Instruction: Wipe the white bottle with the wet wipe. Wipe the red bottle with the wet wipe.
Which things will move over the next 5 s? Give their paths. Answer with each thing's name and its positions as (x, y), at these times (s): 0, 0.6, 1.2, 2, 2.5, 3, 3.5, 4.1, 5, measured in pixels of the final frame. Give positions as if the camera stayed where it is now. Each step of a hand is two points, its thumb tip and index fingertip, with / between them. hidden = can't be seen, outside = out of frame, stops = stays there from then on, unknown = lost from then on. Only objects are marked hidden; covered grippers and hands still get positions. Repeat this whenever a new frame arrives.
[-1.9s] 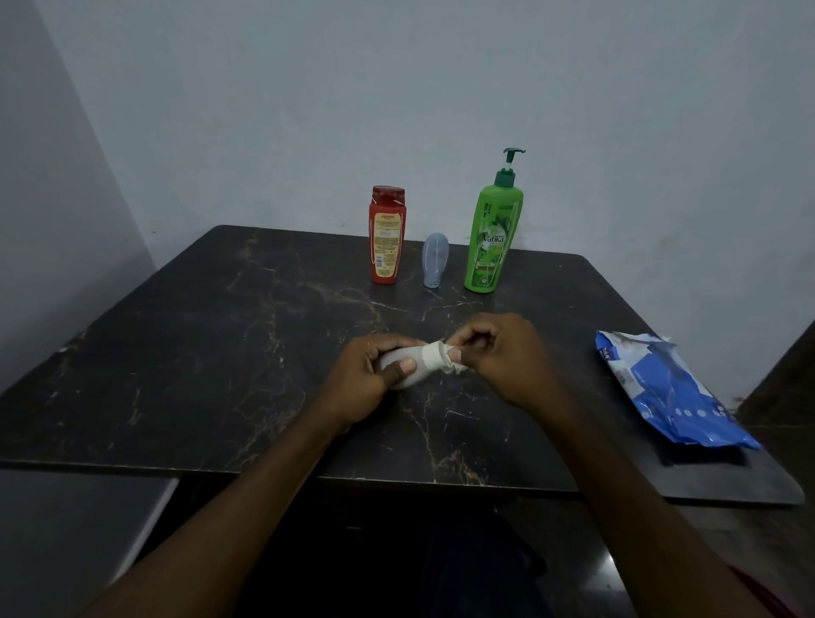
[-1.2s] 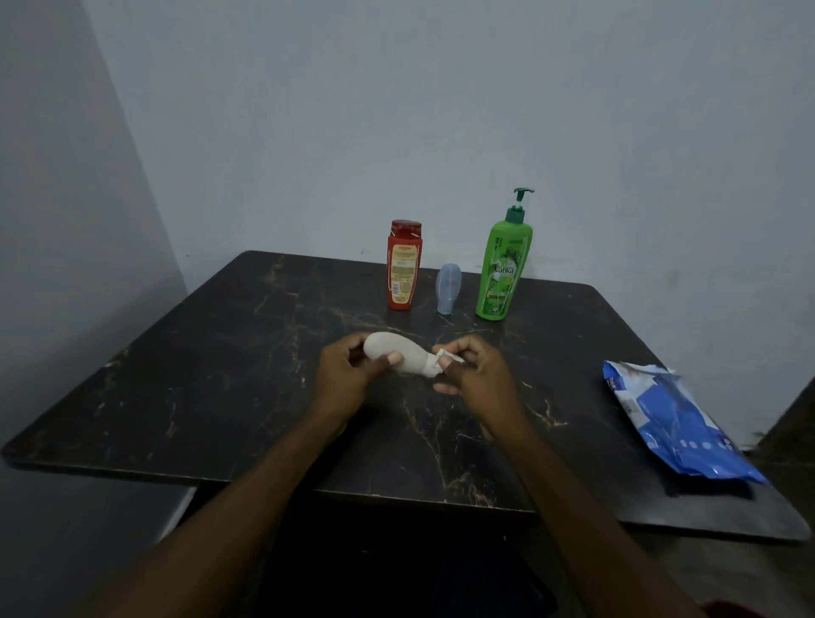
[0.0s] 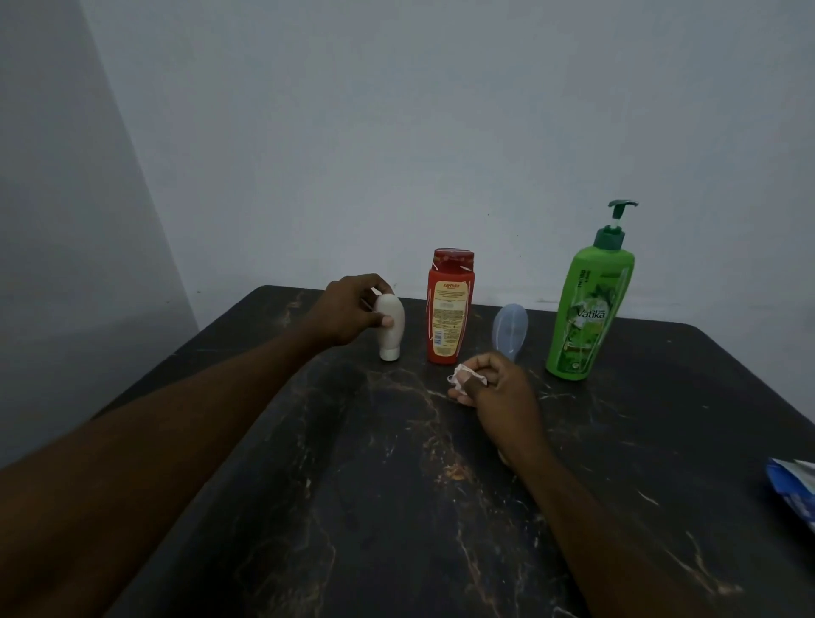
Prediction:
red bottle: (448, 307) (448, 307) (448, 307) (443, 327) (497, 483) (537, 527) (551, 538) (554, 541) (561, 542)
crumpled white wet wipe: (466, 377) (466, 378) (467, 377) (500, 370) (628, 519) (671, 566) (604, 587) (593, 586) (516, 613)
left hand: (387, 321)/(387, 298) (391, 327)/(391, 298) (457, 272)/(457, 229) (437, 271)/(424, 261) (434, 447)/(432, 459) (495, 577)/(486, 490) outside/(490, 501) outside/(492, 500) outside/(502, 515)
right hand: (463, 371)/(461, 367) (464, 371)/(463, 368) (465, 369)/(464, 367) (497, 365)/(497, 362) (645, 504)/(643, 500) (682, 568)/(673, 543) (614, 580)/(603, 584) (603, 577)/(591, 573) (530, 608)/(520, 591)

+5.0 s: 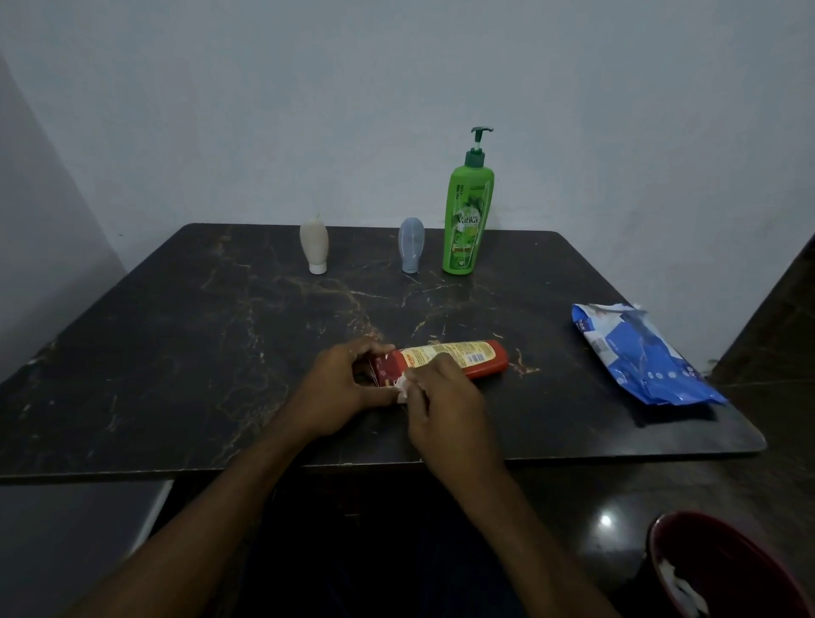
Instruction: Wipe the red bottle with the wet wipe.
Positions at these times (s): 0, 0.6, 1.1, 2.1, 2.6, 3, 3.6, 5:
crumpled white wet wipe: (402, 387) (460, 366) (485, 366) (486, 361) (494, 364) (508, 375) (507, 352) (469, 343)
right hand: (410, 383)/(405, 378) (464, 357)/(463, 353) (492, 356)/(486, 358) (490, 356)/(489, 352) (498, 356)/(495, 353) (512, 378)/(510, 370) (513, 350)/(510, 346) (479, 339)/(470, 337)

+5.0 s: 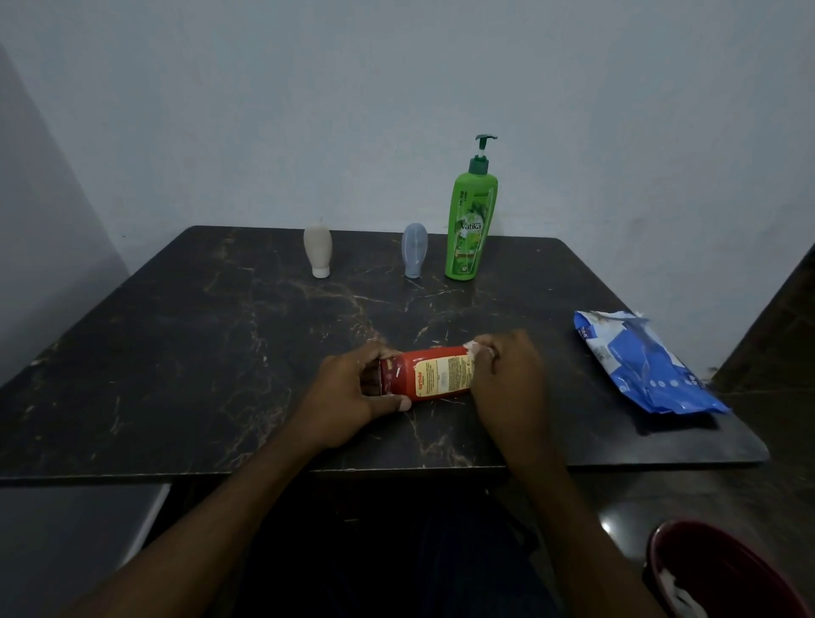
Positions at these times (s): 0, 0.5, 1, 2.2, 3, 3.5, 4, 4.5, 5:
crumpled white wet wipe: (472, 349) (413, 381) (406, 385) (452, 363) (460, 370) (474, 374) (404, 388) (465, 376) (507, 375)
right hand: (482, 345)/(474, 343) (420, 378)/(417, 368) (414, 383)/(407, 377) (457, 359)/(451, 349) (468, 367)/(462, 359) (481, 369)/(477, 359) (416, 387)/(406, 380) (476, 372)/(467, 369) (518, 368)/(513, 365)

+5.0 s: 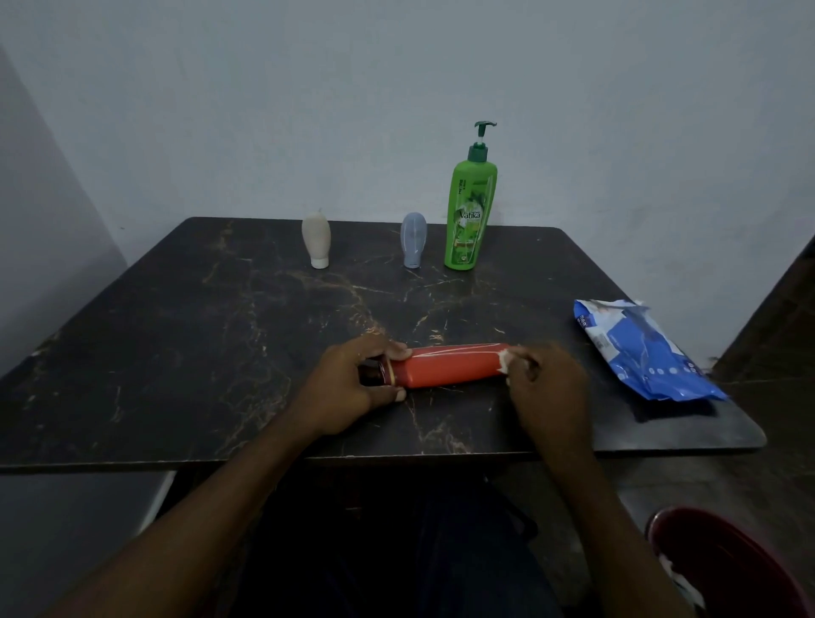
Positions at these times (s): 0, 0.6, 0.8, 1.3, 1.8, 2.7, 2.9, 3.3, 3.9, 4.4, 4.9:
crumpled white wet wipe: (506, 363) (440, 375) (510, 366) (479, 371) (419, 369) (505, 359) (485, 355) (425, 363) (411, 390) (413, 372) (409, 369)
right hand: (517, 356)/(512, 354) (454, 373)/(444, 371) (522, 358)/(516, 354) (493, 365)/(484, 361) (430, 371)/(425, 367) (519, 348)/(514, 354) (498, 350)/(490, 350) (436, 358)/(429, 349) (421, 395)/(411, 390) (424, 385)/(415, 369) (416, 381)/(411, 368)

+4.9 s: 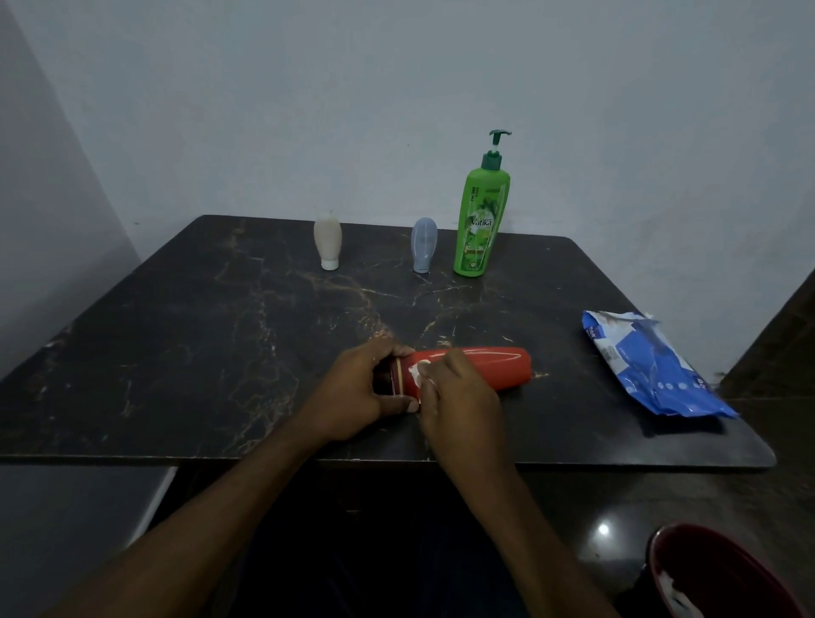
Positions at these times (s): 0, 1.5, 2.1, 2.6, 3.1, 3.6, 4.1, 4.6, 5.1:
crumpled white wet wipe: (418, 375) (487, 354) (456, 369) (525, 369) (491, 371) (481, 372) (510, 380) (451, 383) (454, 369)
left hand: (415, 404)/(412, 349) (420, 403)/(414, 350) (419, 403)/(413, 350) (418, 404)/(413, 350) (419, 404)/(416, 350) (413, 403)/(409, 355) (408, 398)/(414, 375) (407, 391)/(409, 371) (409, 386)/(415, 357)
right hand: (424, 387)/(420, 374) (496, 368)/(487, 338) (467, 384)/(460, 372) (536, 367)/(530, 363) (507, 383)/(492, 372) (498, 375)/(489, 369) (523, 376)/(512, 375) (464, 393)/(452, 379) (462, 377)/(455, 357)

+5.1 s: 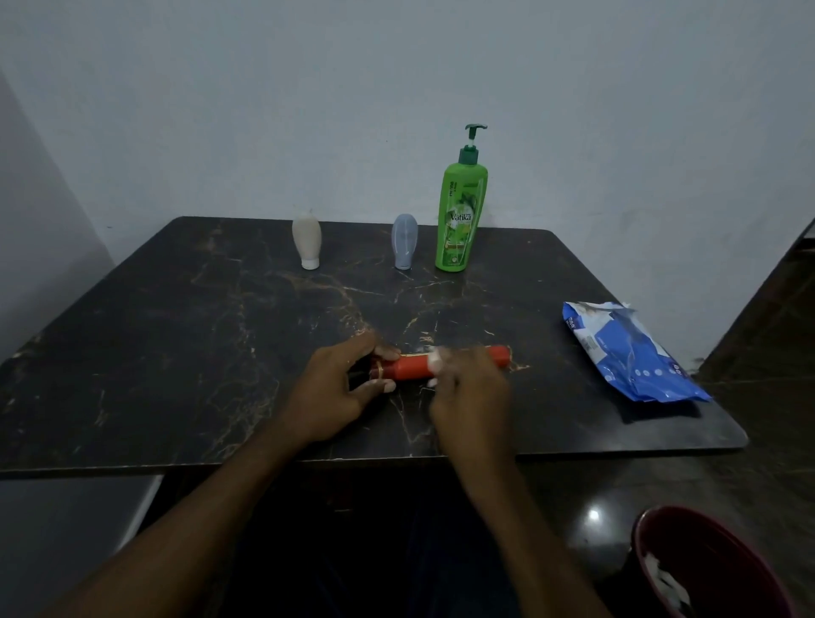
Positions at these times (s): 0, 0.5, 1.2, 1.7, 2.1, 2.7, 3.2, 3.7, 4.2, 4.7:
red bottle: (437, 363) (433, 363) (403, 336) (410, 304) (410, 360) (412, 360) (416, 362) (409, 354) (388, 333) (392, 339)
crumpled white wet wipe: (436, 364) (472, 360) (462, 361) (415, 381) (474, 367) (443, 338) (448, 336) (455, 309) (456, 342) (427, 304)
left hand: (391, 384)/(396, 354) (392, 377)/(395, 349) (360, 312)/(339, 300) (427, 335)/(397, 281) (424, 383)/(412, 324) (431, 381)/(410, 333) (437, 387)/(402, 343) (434, 382)/(393, 334) (419, 358)/(377, 315) (409, 363)/(384, 317)
right hand: (444, 372)/(436, 352) (480, 363)/(469, 347) (461, 352)/(462, 352) (416, 372)/(410, 378) (478, 359)/(477, 349) (451, 345)/(449, 339) (455, 329)/(443, 327) (457, 318)/(447, 300) (455, 345)/(453, 329) (429, 291)/(422, 287)

